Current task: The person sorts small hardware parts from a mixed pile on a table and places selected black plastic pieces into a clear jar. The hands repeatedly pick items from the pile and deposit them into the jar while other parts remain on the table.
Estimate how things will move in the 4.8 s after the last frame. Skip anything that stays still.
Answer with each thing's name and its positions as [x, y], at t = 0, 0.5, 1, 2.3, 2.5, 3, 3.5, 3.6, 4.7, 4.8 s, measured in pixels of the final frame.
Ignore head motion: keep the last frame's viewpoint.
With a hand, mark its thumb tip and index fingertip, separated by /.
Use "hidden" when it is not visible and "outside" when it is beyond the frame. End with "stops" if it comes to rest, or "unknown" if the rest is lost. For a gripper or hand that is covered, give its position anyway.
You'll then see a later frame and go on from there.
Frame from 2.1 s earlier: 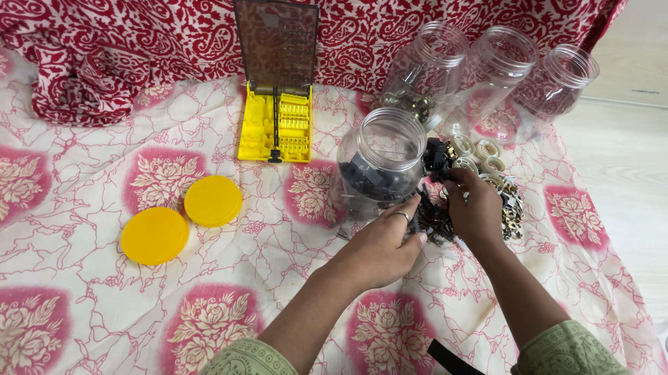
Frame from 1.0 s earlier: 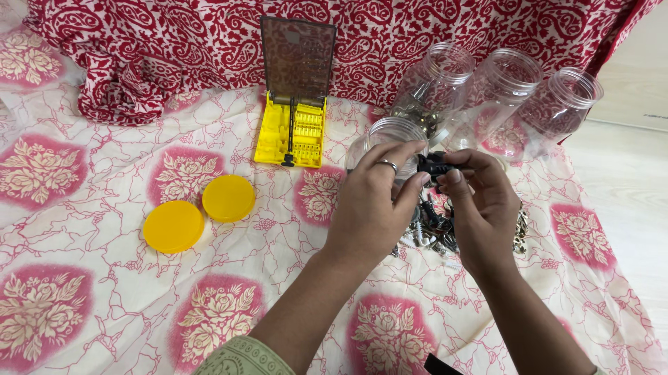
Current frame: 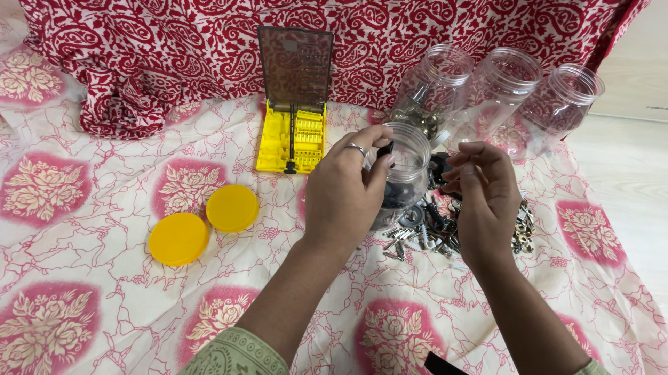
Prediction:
black plastic peg with metal pin: hidden hidden [474, 224] [502, 195] [518, 187] [515, 187] [466, 154] [452, 161] hidden hidden
left hand: [389, 158]/[387, 127] [402, 177]/[397, 138] [438, 203]/[443, 182] [495, 228]/[493, 194] [516, 217]/[507, 172] [511, 198]/[509, 180] [448, 158]/[455, 143] [436, 162]/[447, 150] [468, 150]/[478, 134] [481, 160]/[493, 140]
right hand: [466, 168]/[464, 149] [478, 184]/[473, 169] [458, 224]/[460, 203] [523, 192]/[512, 181] [542, 187]/[535, 169] [525, 189]/[535, 177] [518, 193]/[515, 186] stops

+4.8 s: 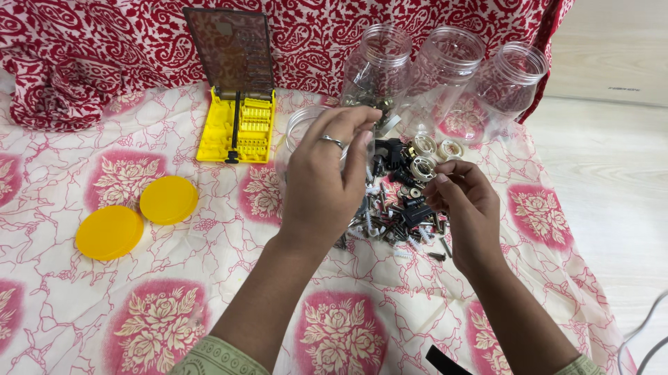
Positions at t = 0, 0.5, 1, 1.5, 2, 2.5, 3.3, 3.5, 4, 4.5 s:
black plastic peg: hidden hidden [421, 185] [414, 176] [412, 179] [404, 169] [296, 138] [295, 144] [297, 143] [303, 139]
left hand: [363, 135]/[372, 113] [424, 189]/[420, 148] [423, 200]/[409, 168] [422, 196]/[407, 161] [416, 193]/[412, 158] [411, 176]/[410, 156] [316, 139]/[304, 119] [311, 148]/[302, 129] [311, 151]/[305, 129] [321, 147]/[308, 122]
right hand: [442, 178]/[439, 171] [444, 197]/[438, 187] [421, 194]/[423, 171] [416, 185]/[425, 177] [428, 177]/[420, 173] [432, 161]/[415, 151] [414, 163]/[395, 164] stops

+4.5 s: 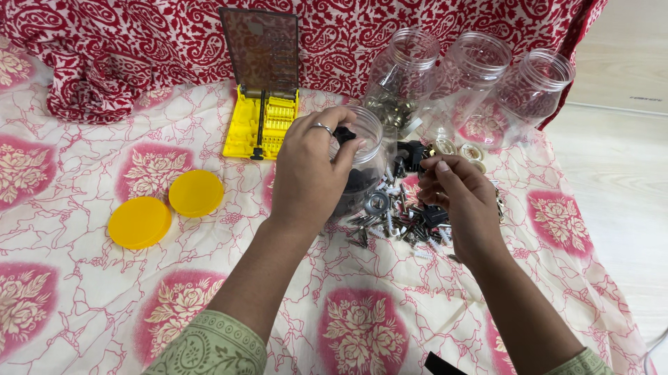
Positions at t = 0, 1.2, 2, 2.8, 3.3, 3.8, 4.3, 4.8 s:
small black plastic fitting: hidden hidden [421, 141] [423, 147] [422, 152] [419, 147] [391, 117] [322, 106]
left hand: [360, 143]/[349, 118] [434, 171]/[445, 139] [416, 181]/[394, 142] [411, 188]/[394, 150] [403, 177]/[399, 139] [413, 160]/[418, 136] [375, 139]/[398, 81] [329, 123]/[329, 80]
right hand: [443, 165]/[426, 167] [416, 182]/[413, 171] [410, 186]/[405, 153] [409, 182]/[409, 161] [433, 158]/[435, 144] [424, 148]/[429, 133] [419, 141]/[417, 118] [416, 144]/[408, 135]

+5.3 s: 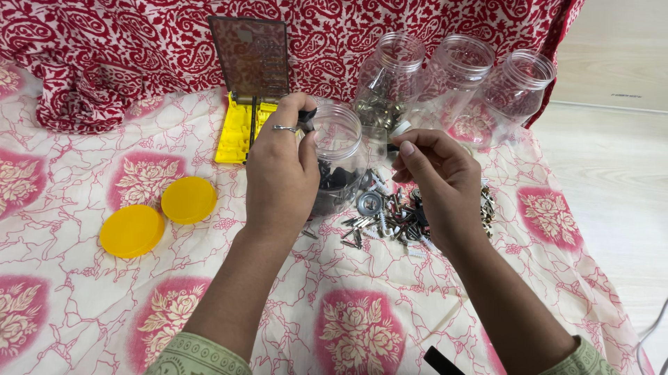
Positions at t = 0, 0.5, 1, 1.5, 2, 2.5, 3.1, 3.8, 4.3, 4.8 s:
small black plastic fitting: [307, 119] [328, 120] hidden hidden hidden hidden hidden hidden hidden hidden
long black plastic bracket: [427, 213] [427, 213] [427, 213] [427, 213] [431, 210] [431, 211] [442, 178] [436, 177] [432, 132] [361, 113]
left hand: [312, 136]/[308, 102] [332, 138]/[326, 107] [355, 130]/[354, 102] [399, 161]/[399, 132] [403, 194]/[402, 167] [405, 205]/[398, 188] [417, 202]/[409, 173] [449, 198]/[442, 165] [440, 152]/[438, 122] [388, 122]/[380, 101]
right hand: [408, 147]/[398, 142] [411, 151]/[402, 146] [429, 156]/[418, 151] [451, 178]/[442, 169] [443, 223]/[430, 192] [436, 226]/[426, 198] [457, 180]/[457, 155] [468, 178]/[457, 151] [473, 181]/[465, 153] [474, 181]/[466, 157]

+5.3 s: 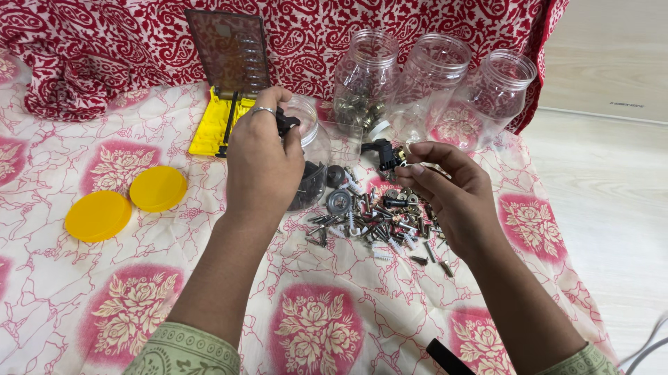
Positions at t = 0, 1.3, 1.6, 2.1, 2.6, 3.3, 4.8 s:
small black plastic clip: [395, 202] [389, 203] [391, 206] [395, 175] [382, 163] [304, 89] hidden
left hand: [293, 134]/[285, 98] [356, 158]/[358, 132] [368, 173]/[373, 148] [368, 179]/[373, 149] [383, 181]/[375, 149] [301, 100]/[308, 69] [346, 134]/[358, 109]
right hand: [421, 168]/[417, 151] [393, 213]/[384, 192] [394, 215]/[387, 200] [402, 182]/[391, 168] [392, 170]/[393, 153] [387, 172]/[390, 164] [411, 177]/[412, 169]

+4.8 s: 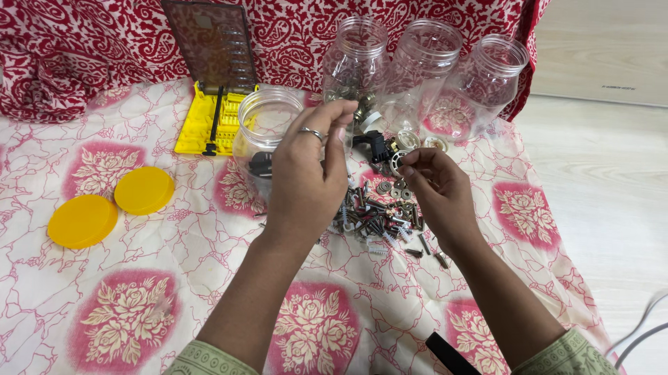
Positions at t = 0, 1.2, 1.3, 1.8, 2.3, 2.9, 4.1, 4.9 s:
angled black plastic bracket: [373, 144] [375, 135] [375, 134] [379, 139] [379, 135] [327, 133] [149, 85] hidden
left hand: [337, 130]/[348, 103] [363, 186]/[353, 156] [364, 187]/[353, 156] [363, 184]/[352, 153] [375, 173]/[351, 115] [364, 146]/[351, 118] [240, 107]/[220, 78] [251, 122]/[248, 101]
right hand: [405, 171]/[405, 163] [379, 173]/[379, 131] [375, 173]/[376, 130] [381, 159]/[386, 145] [390, 151]/[387, 130] [366, 154]/[366, 129] [321, 169]/[319, 154] [341, 185]/[337, 171]

